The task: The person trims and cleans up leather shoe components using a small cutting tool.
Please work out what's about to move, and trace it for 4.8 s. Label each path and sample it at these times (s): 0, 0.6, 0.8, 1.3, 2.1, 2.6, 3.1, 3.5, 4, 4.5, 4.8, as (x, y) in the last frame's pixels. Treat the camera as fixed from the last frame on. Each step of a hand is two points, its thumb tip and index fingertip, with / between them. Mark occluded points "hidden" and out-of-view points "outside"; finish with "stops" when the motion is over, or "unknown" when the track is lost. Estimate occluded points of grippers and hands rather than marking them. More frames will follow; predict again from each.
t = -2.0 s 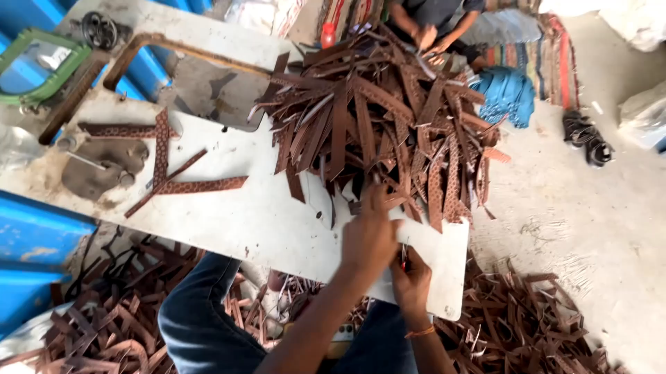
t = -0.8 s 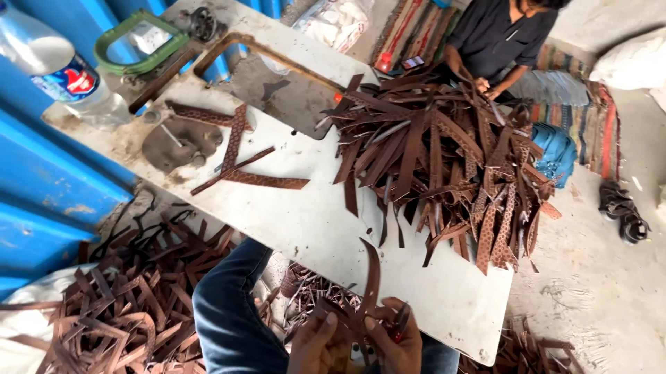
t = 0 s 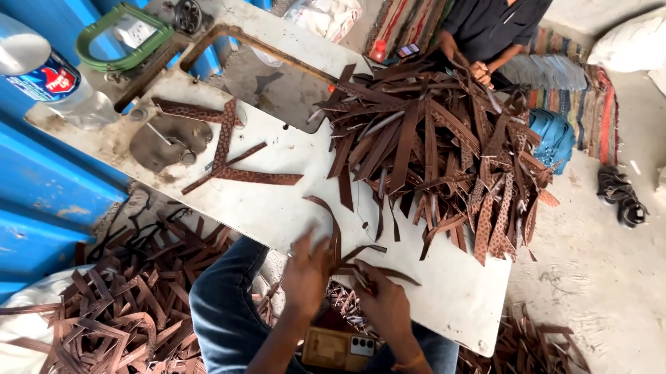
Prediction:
small thread snips: (363, 280) (376, 256) (375, 275) (375, 270) (355, 264) (353, 264) (358, 264) (353, 261) (355, 267) stops
left hand: (327, 251)/(323, 237) (342, 271)/(338, 260) (334, 273)/(334, 259) (339, 271)/(340, 264) (339, 263)/(339, 261) (336, 273)/(338, 263) (338, 266)/(339, 264) (341, 267)/(341, 262) (337, 266)/(338, 261) (327, 266)/(327, 261) (334, 266)/(330, 265)
right hand: (354, 279)/(361, 262) (383, 261)/(384, 245) (365, 269)/(365, 267) (360, 273)/(371, 261) (362, 271)/(364, 262) (366, 269)/(364, 260) (362, 269)/(364, 264) (360, 267)/(368, 268) (359, 272)/(364, 267) (362, 271)/(363, 263) (353, 276)/(355, 268)

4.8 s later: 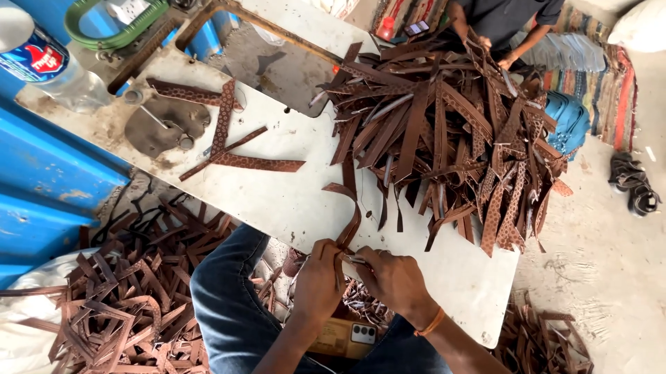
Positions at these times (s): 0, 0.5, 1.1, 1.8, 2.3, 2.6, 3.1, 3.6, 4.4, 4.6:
small thread snips: (358, 261) (358, 260) (355, 254) (351, 256) (358, 257) (349, 273) (391, 279) (426, 283) (382, 272) (375, 263)
brown leather sandal strap: hidden hidden hidden hidden hidden hidden hidden (469, 181) (339, 250) (341, 247)
left hand: (340, 256)/(336, 255) (338, 259)/(331, 257) (335, 270)/(333, 253) (327, 249)/(326, 252) (306, 246)/(310, 243) (269, 278)/(276, 275) (332, 277)/(331, 271) (465, 183)/(449, 195) (334, 255)/(327, 247) (332, 253)/(328, 245)
right hand: (359, 267)/(362, 259) (359, 266)/(363, 259) (351, 258)/(362, 253) (350, 260)/(356, 254) (347, 260)/(359, 245) (344, 282)/(347, 257) (388, 280)/(387, 267) (408, 276)/(402, 272) (385, 280)/(382, 259) (389, 278)/(384, 256)

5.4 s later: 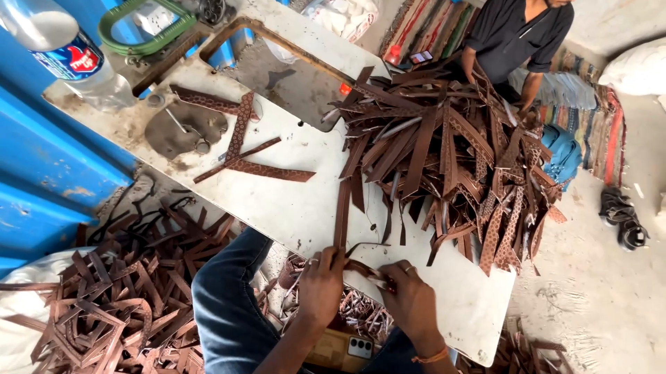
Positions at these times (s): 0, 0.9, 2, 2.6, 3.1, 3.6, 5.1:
small thread snips: (381, 282) (364, 266) (358, 266) stops
right hand: (382, 284)/(383, 272) (349, 266)/(352, 259) (362, 273)/(362, 257) stops

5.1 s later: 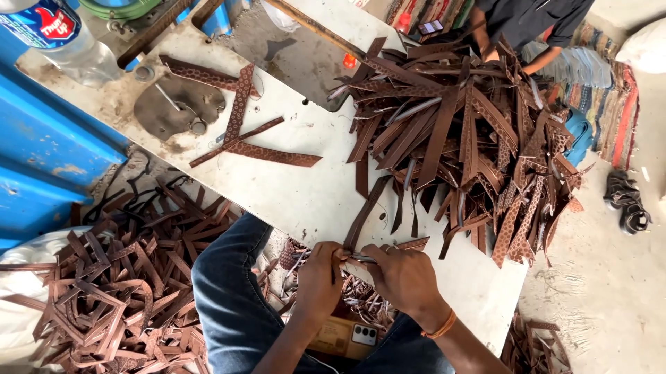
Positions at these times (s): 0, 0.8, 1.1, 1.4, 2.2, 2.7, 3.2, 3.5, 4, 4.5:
small thread snips: (362, 258) (355, 257) (357, 258) (361, 258) (358, 254) (352, 258) (356, 258) (350, 255) (358, 263) (366, 289)
brown leather sandal strap: (348, 250) (348, 251) (346, 252) (344, 253) (341, 253) (344, 254) (342, 255) (342, 254) (345, 256) (331, 273)
left hand: (338, 253)/(339, 251) (337, 248)/(340, 248) (337, 256)/(341, 253) (334, 258)/(333, 255) (330, 257)/(331, 253) (330, 258)/(330, 256) (323, 256)/(328, 257) (324, 257)/(327, 256) (321, 259)/(327, 258) (300, 280)/(304, 275)
right hand: (373, 264)/(367, 252) (365, 265)/(367, 259) (364, 262)/(365, 258) (367, 264)/(367, 253) (359, 258)/(362, 250) (358, 263)/(363, 258) (358, 262)/(362, 255) (352, 261)/(357, 256) (366, 265)/(367, 259) (375, 290)/(366, 276)

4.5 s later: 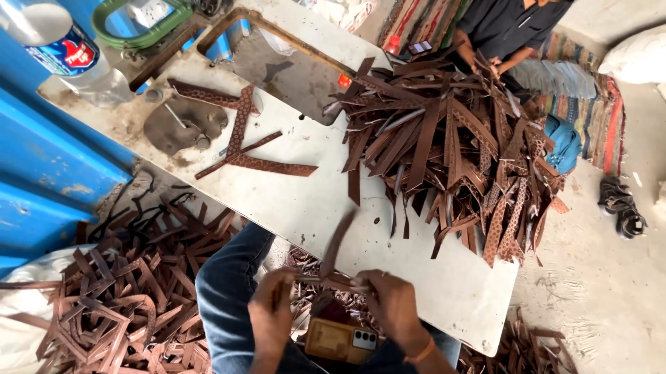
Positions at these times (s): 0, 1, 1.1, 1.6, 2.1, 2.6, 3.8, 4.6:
small thread snips: (361, 289) (355, 259) (355, 258) (349, 255) (350, 253) (351, 261) hidden (425, 294)
brown leather sandal strap: (328, 275) (343, 253) (344, 252) (341, 252) (341, 250) (340, 251) hidden hidden
brown leather sandal strap: (433, 104) (433, 104) (433, 104) (433, 104) (433, 104) (433, 104) (433, 104) (419, 129)
left hand: (298, 282)/(302, 278) (326, 251)/(325, 251) (325, 251)/(325, 251) (323, 250)/(326, 253) (321, 251)/(324, 253) (307, 253)/(315, 254) (334, 302)/(337, 297) (438, 135)/(428, 123)
right hand: (370, 290)/(360, 276) (358, 265)/(357, 251) (356, 264)/(355, 251) (350, 260)/(349, 251) (348, 258)/(348, 248) (358, 274)/(355, 254) (401, 292)/(399, 278) (409, 285)/(404, 283)

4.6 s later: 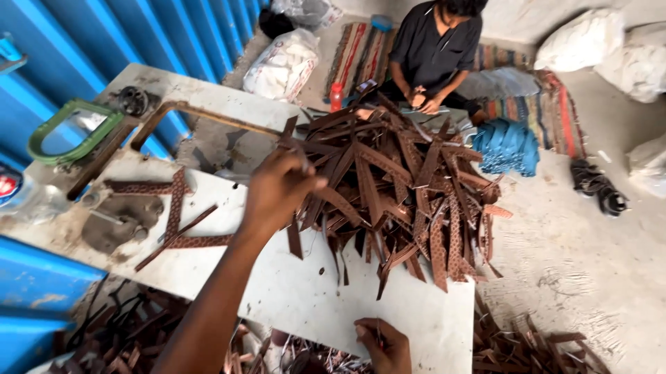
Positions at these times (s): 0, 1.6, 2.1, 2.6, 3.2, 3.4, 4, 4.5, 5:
small thread snips: (379, 336) hidden hidden hidden (316, 302) (317, 306) (312, 325) (319, 325) (304, 327)
brown leather sandal strap: (309, 179) (257, 325) (279, 316) (277, 320) (283, 318) (283, 319) (289, 316) stops
left hand: (319, 183)/(306, 175) (237, 341)/(235, 337) (278, 329)/(275, 317) (273, 327)/(271, 321) (283, 325)/(278, 319) (284, 325)/(277, 316) (292, 333)/(287, 316) (284, 324)/(285, 318) (283, 324)/(287, 321)

